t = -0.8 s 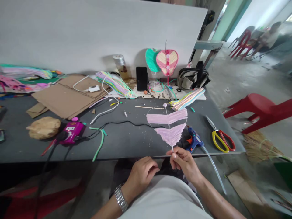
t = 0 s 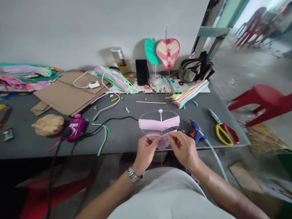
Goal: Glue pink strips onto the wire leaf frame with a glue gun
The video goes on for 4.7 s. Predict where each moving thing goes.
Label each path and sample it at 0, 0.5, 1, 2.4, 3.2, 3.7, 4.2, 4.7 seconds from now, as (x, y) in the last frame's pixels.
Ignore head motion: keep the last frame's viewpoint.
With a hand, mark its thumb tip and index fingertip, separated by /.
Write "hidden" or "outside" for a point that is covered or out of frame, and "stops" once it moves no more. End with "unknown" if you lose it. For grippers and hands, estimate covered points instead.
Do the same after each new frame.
wire leaf frame with pink strips: (161, 131) (162, 132) (147, 126) (156, 131) (157, 129) stops
left hand: (162, 137)/(162, 137) (164, 139)/(162, 139) (148, 132)/(147, 131) (154, 134)/(155, 136) (153, 133)/(156, 133) (153, 134)/(155, 134) (155, 135)/(157, 137) (158, 140)/(159, 141)
right hand: (172, 138)/(167, 138) (164, 138)/(163, 143) (170, 159)/(174, 165) (168, 140)/(165, 138) (164, 133)/(163, 134) (162, 134)/(164, 135) (165, 131)/(166, 133) (166, 129)/(166, 131)

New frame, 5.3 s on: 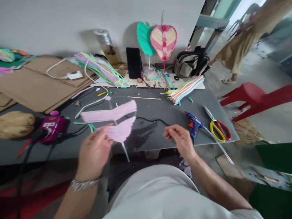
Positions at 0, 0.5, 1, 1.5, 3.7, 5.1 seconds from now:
wire leaf frame with pink strips: (114, 121) (128, 127) (145, 128) (146, 129) (146, 129) (143, 135)
left hand: (110, 125)/(113, 124) (125, 131)/(125, 129) (142, 134)/(141, 132) (142, 133)/(140, 134) (142, 133)/(142, 133) (136, 136)/(142, 136)
right hand: (169, 128)/(166, 130) (194, 113)/(192, 115) (181, 96)/(177, 95) (191, 90)/(186, 87) unknown

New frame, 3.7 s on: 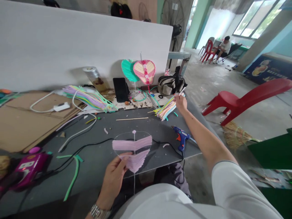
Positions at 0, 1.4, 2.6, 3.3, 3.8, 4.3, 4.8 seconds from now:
wire leaf frame with pink strips: (134, 151) (130, 158) (125, 158) (122, 163) (124, 164) (124, 165) (123, 163)
pink pipe cleaner strip: hidden (133, 156) (132, 150) (132, 154) (139, 152) (139, 154) (137, 152)
left hand: (129, 156)/(131, 156) (123, 161)/(130, 160) (116, 155)/(121, 149) (109, 151)/(117, 151) (106, 151)/(112, 153) (107, 152)/(113, 154) (103, 150)/(107, 152)

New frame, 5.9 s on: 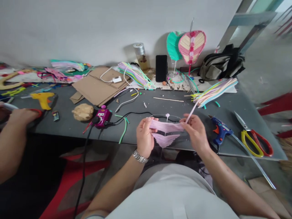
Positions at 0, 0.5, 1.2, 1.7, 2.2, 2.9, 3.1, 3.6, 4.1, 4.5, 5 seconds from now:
wire leaf frame with pink strips: (165, 132) (167, 134) (166, 135) (165, 136) (165, 137) (166, 137) (166, 137) (168, 135) (174, 127) (158, 135) (159, 138)
pink pipe cleaner strip: (182, 124) (174, 128) (199, 136) (198, 135) (198, 132) (198, 129) (198, 128) (194, 131) (191, 135) (155, 160) (152, 157)
left hand: (152, 117)/(152, 122) (165, 120)/(160, 119) (166, 119)/(161, 119) (165, 120)/(162, 119) (164, 124)/(161, 123) (165, 124)/(162, 123) (165, 124)/(161, 124) (161, 122)/(158, 123) (155, 114)/(152, 113) (149, 117)/(147, 113) (149, 124)/(148, 122)
right hand: (183, 123)/(185, 117) (172, 131)/(167, 129) (173, 130)/(167, 129) (173, 131)/(166, 129) (173, 131)/(168, 132) (173, 132)/(167, 131) (173, 131)/(167, 131) (178, 132)/(173, 130) (176, 137)/(175, 134) (172, 140)/(164, 139) (172, 141)/(164, 138)

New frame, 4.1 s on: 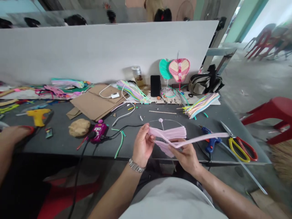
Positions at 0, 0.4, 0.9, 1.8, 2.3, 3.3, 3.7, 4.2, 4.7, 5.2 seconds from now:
wire leaf frame with pink strips: (167, 137) (153, 146) (155, 149) (154, 152) (156, 150) (162, 146) (162, 146) (161, 146) (159, 148) (158, 148)
pink pipe cleaner strip: (182, 144) (150, 172) (148, 169) (147, 166) (147, 164) (149, 160) stops
blue glue gun: (211, 139) (211, 139) (211, 139) (211, 139) (211, 139) (214, 135) (220, 129) (179, 137) (165, 140) (164, 140)
left hand: (150, 126)/(147, 126) (144, 130)/(143, 126) (145, 136)/(143, 134) (145, 138)/(142, 137) (146, 136)/(143, 136) (151, 133)/(149, 131) stops
right hand: (169, 146)/(169, 144) (165, 150)/(159, 150) (167, 152)/(159, 149) (168, 158)/(157, 153) (170, 156)/(164, 149) (215, 139)/(219, 144) (211, 137)/(212, 137) (173, 143)/(174, 144) (166, 145)/(169, 146) (167, 145)/(169, 146)

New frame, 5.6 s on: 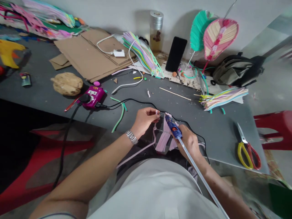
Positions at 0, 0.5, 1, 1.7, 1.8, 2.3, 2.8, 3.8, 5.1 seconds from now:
blue glue gun: (174, 127) (173, 127) (173, 127) (175, 127) (177, 127) (169, 130) (168, 128) stops
right hand: (175, 133)/(177, 135) (176, 133)/(177, 136) (175, 133)/(177, 136) (175, 132)/(178, 134) (175, 132)/(177, 132) (173, 133)/(172, 132) (172, 131)/(171, 130) (173, 131)/(171, 131) (173, 131)/(172, 133)

